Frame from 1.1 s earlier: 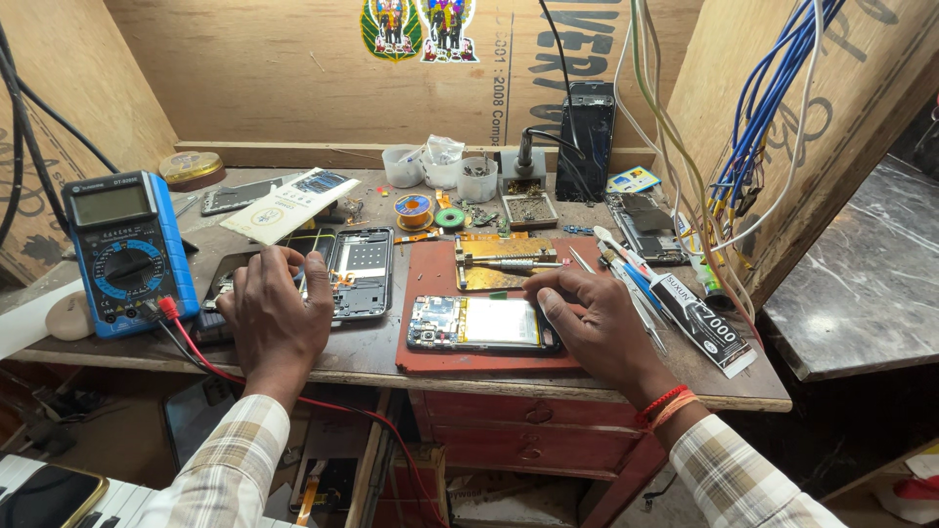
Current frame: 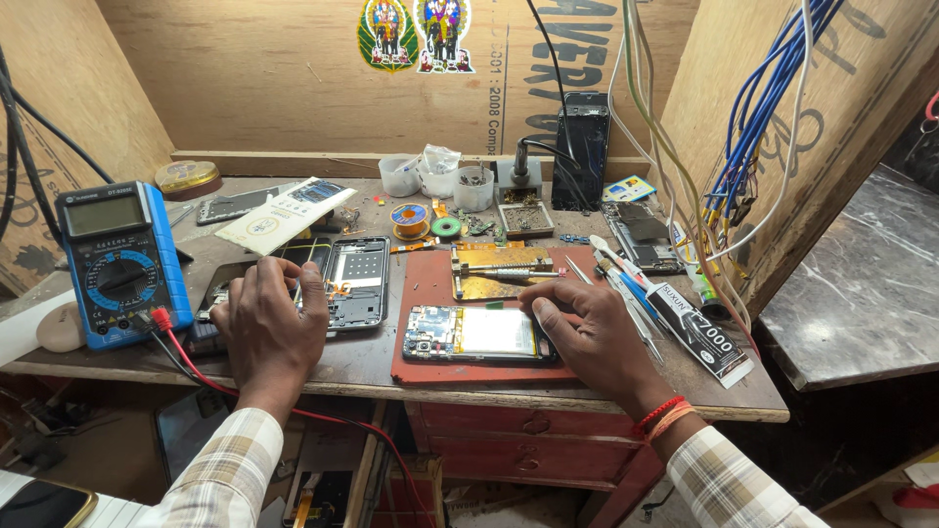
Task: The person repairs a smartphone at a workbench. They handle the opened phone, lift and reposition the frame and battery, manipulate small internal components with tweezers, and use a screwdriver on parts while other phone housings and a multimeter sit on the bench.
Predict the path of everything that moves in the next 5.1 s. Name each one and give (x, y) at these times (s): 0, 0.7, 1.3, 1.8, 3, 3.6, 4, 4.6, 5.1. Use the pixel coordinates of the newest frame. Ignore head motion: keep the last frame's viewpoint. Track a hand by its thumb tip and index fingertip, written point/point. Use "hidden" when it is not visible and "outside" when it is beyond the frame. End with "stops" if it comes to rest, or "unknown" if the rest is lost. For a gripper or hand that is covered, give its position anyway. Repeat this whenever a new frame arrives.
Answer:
left hand: (311, 267)/(294, 279) (312, 267)/(295, 281) (311, 266)/(293, 280) (305, 267)/(287, 278) (301, 264)/(285, 278) stops
right hand: (537, 304)/(527, 299) (538, 304)/(528, 302) (537, 302)/(526, 302) (543, 299)/(528, 300) (628, 275)/(595, 268) (678, 276)/(653, 261) (697, 267)/(694, 259) (683, 287)/(680, 280) (658, 287)/(658, 275)

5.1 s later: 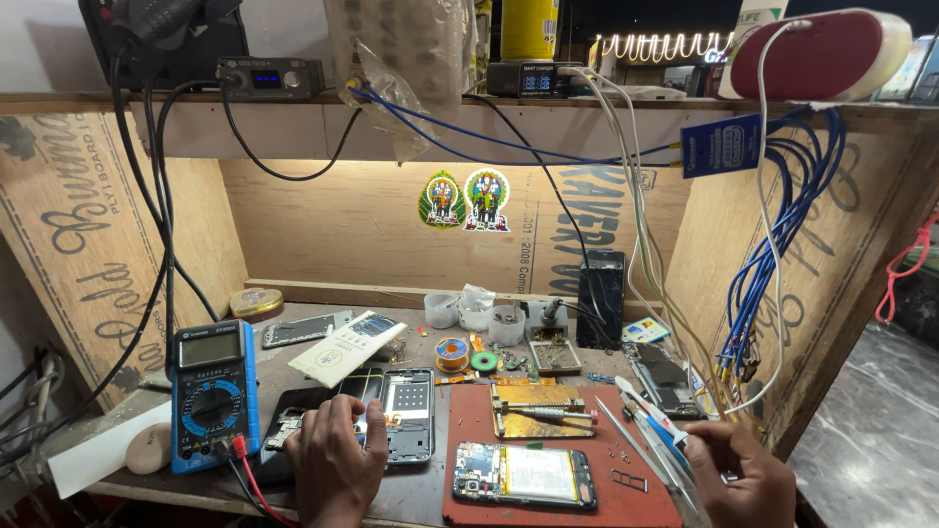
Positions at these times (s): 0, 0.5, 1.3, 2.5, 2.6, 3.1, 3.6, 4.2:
silver precision screwdriver: (547, 412) (548, 413) (543, 365) (641, 406) (642, 404) (631, 414) stops
right hand: (692, 437)/(691, 426) (588, 421)/(590, 412) (542, 376)/(538, 340) (638, 411)/(663, 364) (640, 410)/(666, 361) (633, 423)/(649, 370) stops

